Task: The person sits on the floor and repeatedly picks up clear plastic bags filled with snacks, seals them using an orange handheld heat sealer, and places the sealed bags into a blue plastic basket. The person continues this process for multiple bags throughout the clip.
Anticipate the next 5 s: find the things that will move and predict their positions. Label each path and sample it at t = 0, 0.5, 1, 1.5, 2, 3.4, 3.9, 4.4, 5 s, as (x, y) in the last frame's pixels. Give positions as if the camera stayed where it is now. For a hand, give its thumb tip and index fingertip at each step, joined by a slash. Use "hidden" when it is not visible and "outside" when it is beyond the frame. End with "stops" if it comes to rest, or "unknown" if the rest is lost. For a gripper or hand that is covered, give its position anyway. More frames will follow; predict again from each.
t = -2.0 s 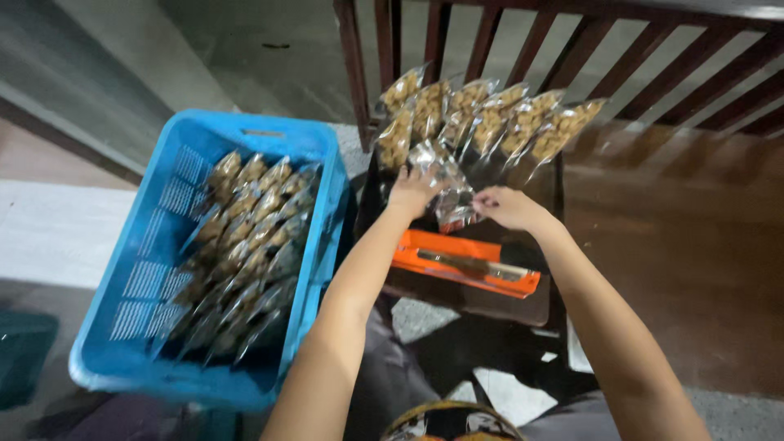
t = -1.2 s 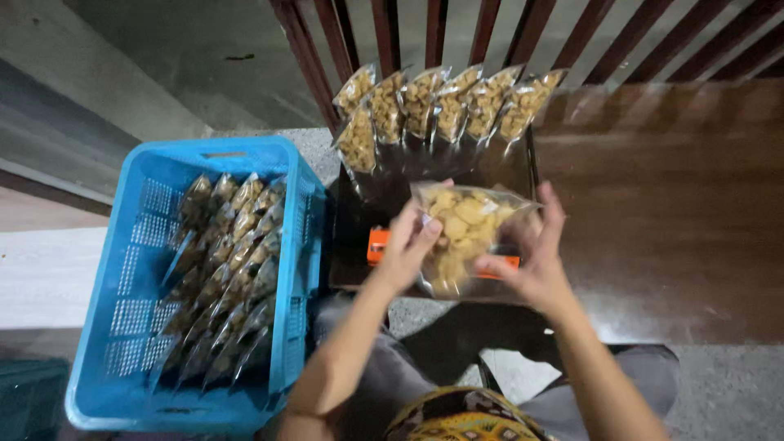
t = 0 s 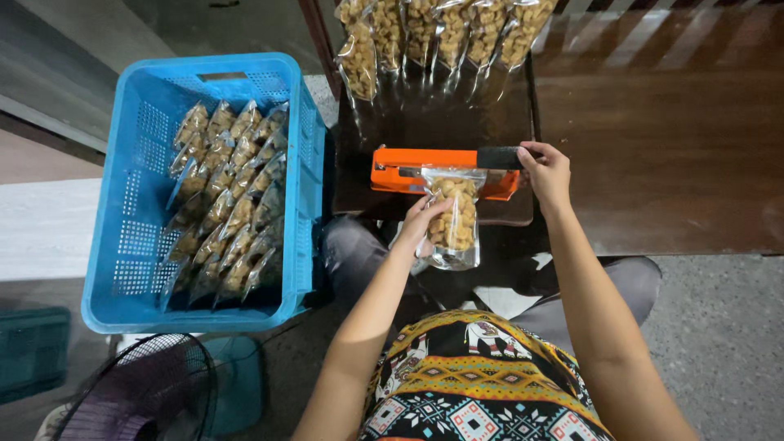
clear bag of snacks: (452, 218) (451, 215) (452, 214) (450, 215) (449, 216) (451, 216) (438, 236) (336, 213) (263, 116)
left hand: (449, 202)/(452, 194) (447, 198)/(447, 190) (449, 197)/(448, 190) (448, 198)/(440, 188) (445, 199)/(417, 178) (446, 200)/(419, 179) (432, 231)/(414, 195) (348, 238)/(329, 187) (283, 138)/(272, 140)
right hand: (521, 150)/(522, 145) (520, 149)/(514, 147) (522, 148)/(512, 146) (519, 150)/(508, 149) (519, 151)/(509, 150) (521, 151)/(512, 148) (515, 153)/(517, 134) (360, 209)/(332, 180) (262, 94)/(238, 92)

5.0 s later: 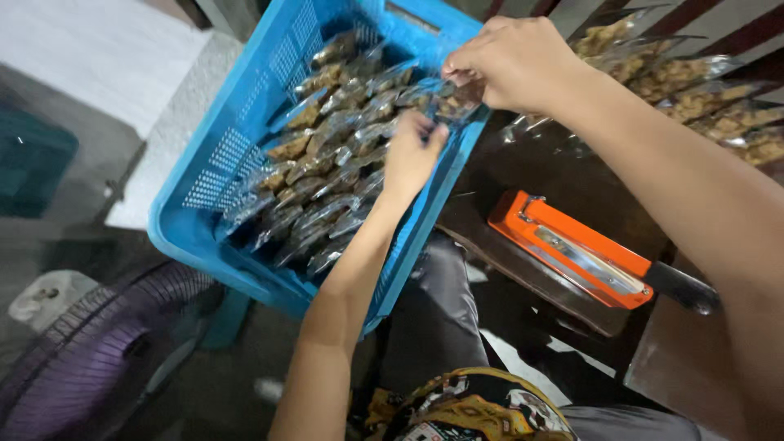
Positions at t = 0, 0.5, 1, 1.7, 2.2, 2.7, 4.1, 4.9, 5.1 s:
clear bag of snacks: (451, 104) (429, 109) (444, 105) (454, 124) stops
clear bag of snacks: (551, 108) (551, 108) (559, 93) (656, 218) (576, 319) (545, 288) stops
orange heat sealer: (576, 249) (576, 249) (576, 249) (576, 249) (576, 249) (578, 238) (559, 232) stops
left hand: (444, 130)/(427, 122) (454, 122)/(459, 124) (445, 113)/(448, 124) (609, 249)/(620, 174) (589, 365)/(589, 301) (569, 303)/(546, 283) (576, 291)/(557, 279) stops
right hand: (478, 89)/(454, 73) (449, 120)/(440, 106) (596, 81)/(578, 47) (774, 213)/(771, 202) (661, 326)/(661, 304) (705, 276)/(711, 268) (659, 269)/(648, 262) (663, 269)/(653, 274) (663, 268)/(652, 272)

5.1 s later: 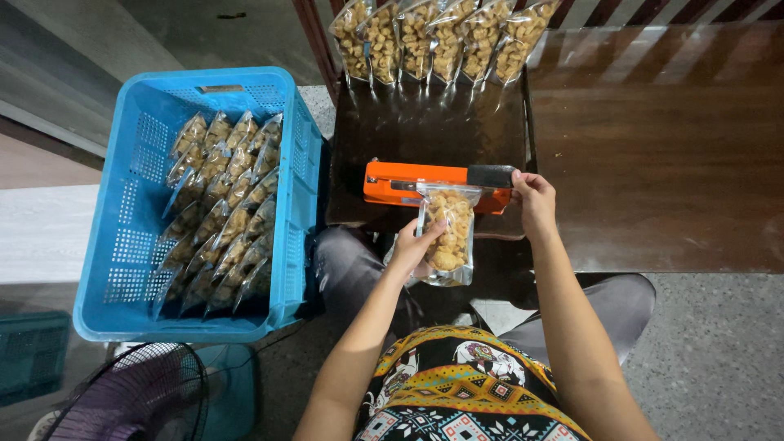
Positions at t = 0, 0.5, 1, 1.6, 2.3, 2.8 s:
clear bag of snacks: (447, 234) (447, 233) (447, 233) (447, 233) (417, 264) (217, 195)
left hand: (444, 224)/(440, 225) (443, 224)/(439, 226) (443, 224)/(439, 226) (443, 225)/(439, 225) (416, 282)/(409, 246) (257, 228)/(238, 222)
right hand: (517, 171)/(515, 179) (517, 171)/(516, 179) (518, 172)/(515, 182) (517, 171)/(515, 184) (454, 223)/(451, 190) (262, 165)/(223, 170)

